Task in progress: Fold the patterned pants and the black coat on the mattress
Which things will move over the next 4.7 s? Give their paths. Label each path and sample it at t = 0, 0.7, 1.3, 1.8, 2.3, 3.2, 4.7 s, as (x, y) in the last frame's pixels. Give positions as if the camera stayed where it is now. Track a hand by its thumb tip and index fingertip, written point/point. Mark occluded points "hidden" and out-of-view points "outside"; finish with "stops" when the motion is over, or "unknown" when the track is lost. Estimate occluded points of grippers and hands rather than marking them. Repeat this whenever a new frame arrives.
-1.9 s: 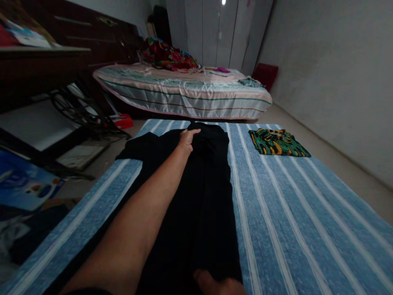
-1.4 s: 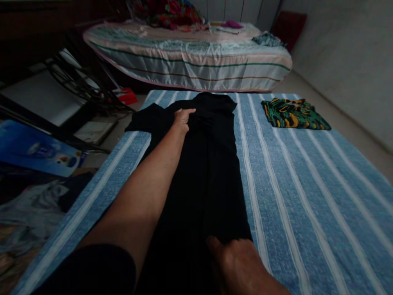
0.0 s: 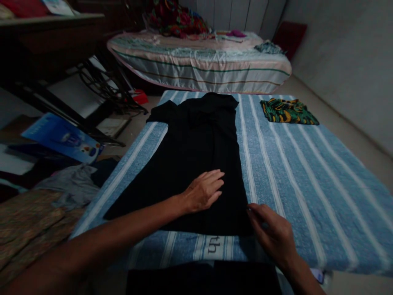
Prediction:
black coat: (195, 161) (190, 166) (190, 166) (190, 166) (190, 166) (190, 166) (187, 162)
left hand: (219, 194)/(224, 187) (216, 219)/(220, 201) (213, 221)/(217, 202) (213, 222)/(216, 204) (204, 220)/(208, 205) (215, 212)/(214, 193) (235, 182)/(237, 175)
right hand: (254, 214)/(247, 209) (240, 225)/(233, 216) (231, 234)/(224, 218) (231, 235)/(225, 220) (255, 233)/(251, 222) (244, 232)/(239, 221) (244, 238)/(231, 229)

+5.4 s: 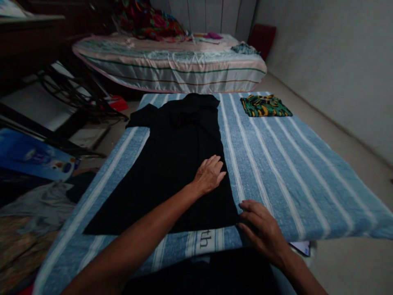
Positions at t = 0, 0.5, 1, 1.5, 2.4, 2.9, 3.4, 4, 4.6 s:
black coat: (178, 159) (176, 162) (176, 163) (178, 160) (170, 161) (170, 161) (170, 161) (170, 161) (178, 159)
left hand: (224, 174)/(223, 166) (223, 174)/(222, 167) (222, 174)/(221, 167) (223, 173)/(222, 166) (214, 186)/(214, 169) (208, 185)/(210, 171) (200, 147)/(206, 149) (192, 127)/(195, 127) (196, 130)/(196, 126)
right hand: (243, 224)/(240, 218) (243, 222)/(235, 217) (241, 221)/(232, 217) (245, 223)/(235, 220) (228, 204)/(221, 199) (201, 148)/(201, 143) (192, 145)/(192, 139) (192, 147)/(193, 139) (201, 134)/(198, 133)

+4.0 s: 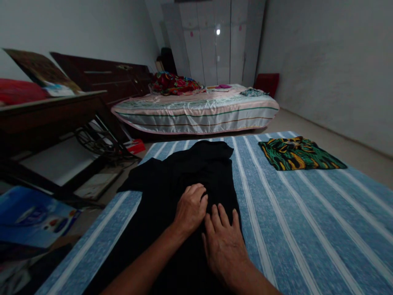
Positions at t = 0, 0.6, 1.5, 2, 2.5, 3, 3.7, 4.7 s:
black coat: (178, 213) (188, 216) (184, 218) (183, 219) (182, 217) (182, 218) (181, 218) (178, 206)
left hand: (204, 195)/(208, 192) (209, 195)/(209, 189) (211, 191)/(211, 189) (212, 188)/(211, 191) (202, 181)/(203, 186) (211, 189)/(210, 191) (205, 184)/(206, 188) (144, 162)/(144, 163)
right hand: (202, 234)/(205, 214) (217, 209)/(213, 202) (218, 205)/(214, 193) stops

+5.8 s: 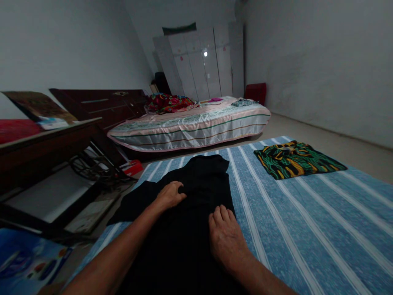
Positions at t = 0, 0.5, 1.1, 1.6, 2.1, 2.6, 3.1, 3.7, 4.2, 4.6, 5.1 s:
black coat: (176, 228) (175, 226) (175, 224) (180, 218) (180, 217) (180, 215) (181, 215) stops
left hand: (185, 196)/(183, 186) (146, 177)/(143, 174) (165, 223)/(158, 228) (221, 167)/(213, 171) (206, 171)/(205, 171) (225, 165)/(225, 161) unknown

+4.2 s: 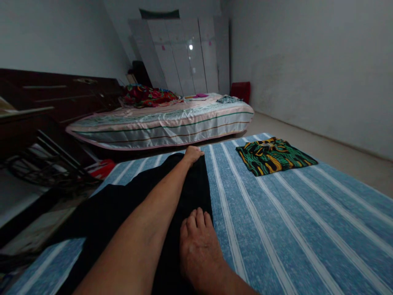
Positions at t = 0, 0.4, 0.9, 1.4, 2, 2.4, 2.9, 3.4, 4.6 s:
black coat: (152, 226) (153, 227) (153, 227) (153, 228) (155, 229) (155, 233) (155, 233) (158, 235) (158, 237)
left hand: (204, 154)/(202, 156) (205, 157)/(204, 160) (202, 158)/(206, 154) (200, 161)/(208, 160) (204, 162)/(206, 165) (207, 172)/(210, 167) (207, 173)/(210, 167) (197, 166)/(201, 161) (197, 174)/(203, 172)
right hand: (182, 242)/(185, 219) (183, 242)/(186, 219) (183, 243)/(186, 219) (183, 243)/(186, 219) (182, 244)/(186, 219) (184, 244)/(186, 219) (189, 228)/(188, 220) (201, 182)/(198, 181) (201, 182)/(197, 176)

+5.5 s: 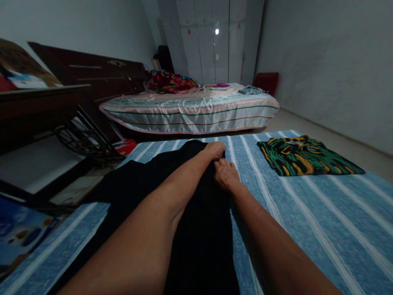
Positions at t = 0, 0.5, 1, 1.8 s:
black coat: (173, 216) (173, 220) (171, 226) (166, 233)
left hand: (222, 154)/(225, 154) (217, 151)/(224, 152) (214, 168)/(218, 164) (221, 216)/(216, 199)
right hand: (217, 170)/(214, 166) (214, 168)/(215, 163) (213, 170)/(214, 165) (208, 167)/(212, 158)

